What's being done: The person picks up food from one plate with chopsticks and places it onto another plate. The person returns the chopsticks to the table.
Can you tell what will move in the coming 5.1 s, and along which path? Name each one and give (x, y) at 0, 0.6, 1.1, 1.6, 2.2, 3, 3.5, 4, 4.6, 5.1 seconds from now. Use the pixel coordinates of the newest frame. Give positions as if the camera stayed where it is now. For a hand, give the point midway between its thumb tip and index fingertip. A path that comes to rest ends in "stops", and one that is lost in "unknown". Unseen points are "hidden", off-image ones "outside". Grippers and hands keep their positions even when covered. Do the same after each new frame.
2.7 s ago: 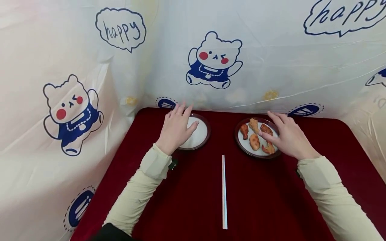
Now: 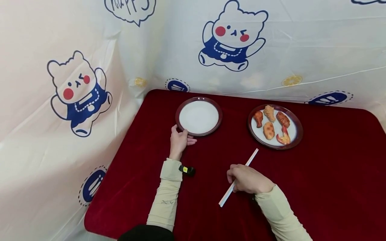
pair of blue and pink chopsticks: (239, 177) (239, 176) (238, 155) (259, 149) (263, 148) (268, 153) (271, 155) (271, 156) (271, 156) (283, 150)
right hand: (229, 189) (227, 187) (234, 158) (253, 150) (257, 147) (255, 152) (255, 154) (253, 157) (252, 157) (264, 145)

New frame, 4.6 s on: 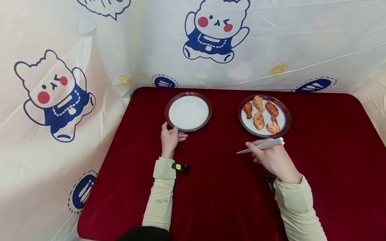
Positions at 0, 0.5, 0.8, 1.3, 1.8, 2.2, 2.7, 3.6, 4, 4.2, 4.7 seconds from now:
pair of blue and pink chopsticks: (260, 147) (272, 140) (279, 134) (272, 124) (271, 122) (270, 122) (271, 123) (270, 123) (270, 125) stops
right hand: (242, 150) (253, 137) (261, 128) (259, 116) (259, 115) (257, 116) (259, 118) (258, 122) stops

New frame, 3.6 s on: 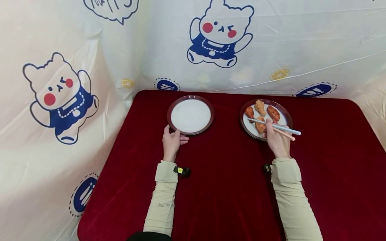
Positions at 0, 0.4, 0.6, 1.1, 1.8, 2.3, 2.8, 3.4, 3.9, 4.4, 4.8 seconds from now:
pair of blue and pink chopsticks: (273, 127) (273, 128) (272, 129) (273, 130) (275, 132) (276, 132) (274, 131) (262, 127) (240, 123) (225, 118) (217, 115)
dark reddish-brown chicken drumstick: (250, 113) (250, 113) (250, 113) (249, 113) (251, 113) (252, 112) (249, 110) (236, 106) (215, 105) (202, 107) (197, 106)
right hand: (261, 125) (260, 125) (260, 126) (261, 127) (263, 127) (264, 127) (262, 126) (249, 121) (227, 119) (213, 117) (206, 114)

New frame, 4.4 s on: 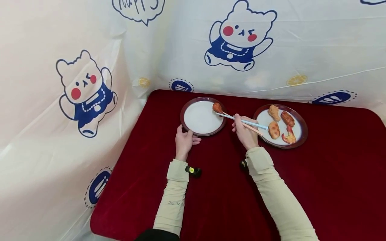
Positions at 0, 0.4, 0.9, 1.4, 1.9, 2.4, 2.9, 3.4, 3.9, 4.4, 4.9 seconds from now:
pair of blue and pink chopsticks: (240, 120) (232, 117) (226, 112) (223, 111) (225, 111) (227, 111) (248, 108) (276, 110) (296, 117) (303, 125) (302, 124)
dark reddish-brown chicken drumstick: (217, 108) (211, 108) (208, 104) stops
right hand: (228, 119) (221, 116) (215, 110) (212, 110) (214, 108) (216, 106) (235, 101) (261, 102) (281, 110) (288, 119) (288, 119)

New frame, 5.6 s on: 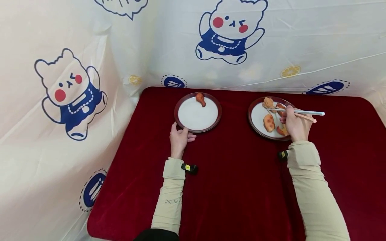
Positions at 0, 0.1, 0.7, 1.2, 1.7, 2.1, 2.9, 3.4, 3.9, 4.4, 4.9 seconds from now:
pair of blue and pink chopsticks: (293, 112) (293, 112) (295, 109) (293, 113) (296, 114) (297, 115) (287, 108) (292, 114) (294, 119) (296, 120) (297, 120)
golden breaded chicken drumstick: (268, 104) (269, 104) (267, 103) (265, 104) (264, 104) (263, 104) (261, 106) (261, 104) stops
right hand: (282, 107) (283, 107) (282, 107) (281, 109) (283, 109) (284, 108) (273, 106) (277, 109) (279, 113) (282, 115) (282, 115)

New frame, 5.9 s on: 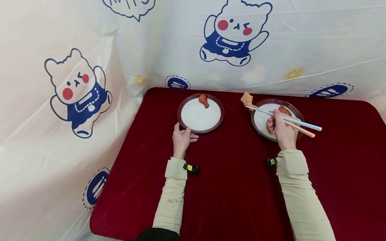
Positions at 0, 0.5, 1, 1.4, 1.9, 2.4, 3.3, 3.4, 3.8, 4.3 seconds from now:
pair of blue and pink chopsticks: (282, 118) (260, 115) (242, 113) (230, 115) (219, 114) (213, 113) (211, 111) (211, 111) (212, 111) (221, 111)
golden breaded chicken drumstick: (247, 100) (227, 99) (210, 100) (203, 106) (196, 106) (193, 105) stops
right hand: (267, 111) (245, 108) (227, 108) (217, 110) (208, 112) (201, 111) (199, 109) (199, 109) (201, 106) (206, 106)

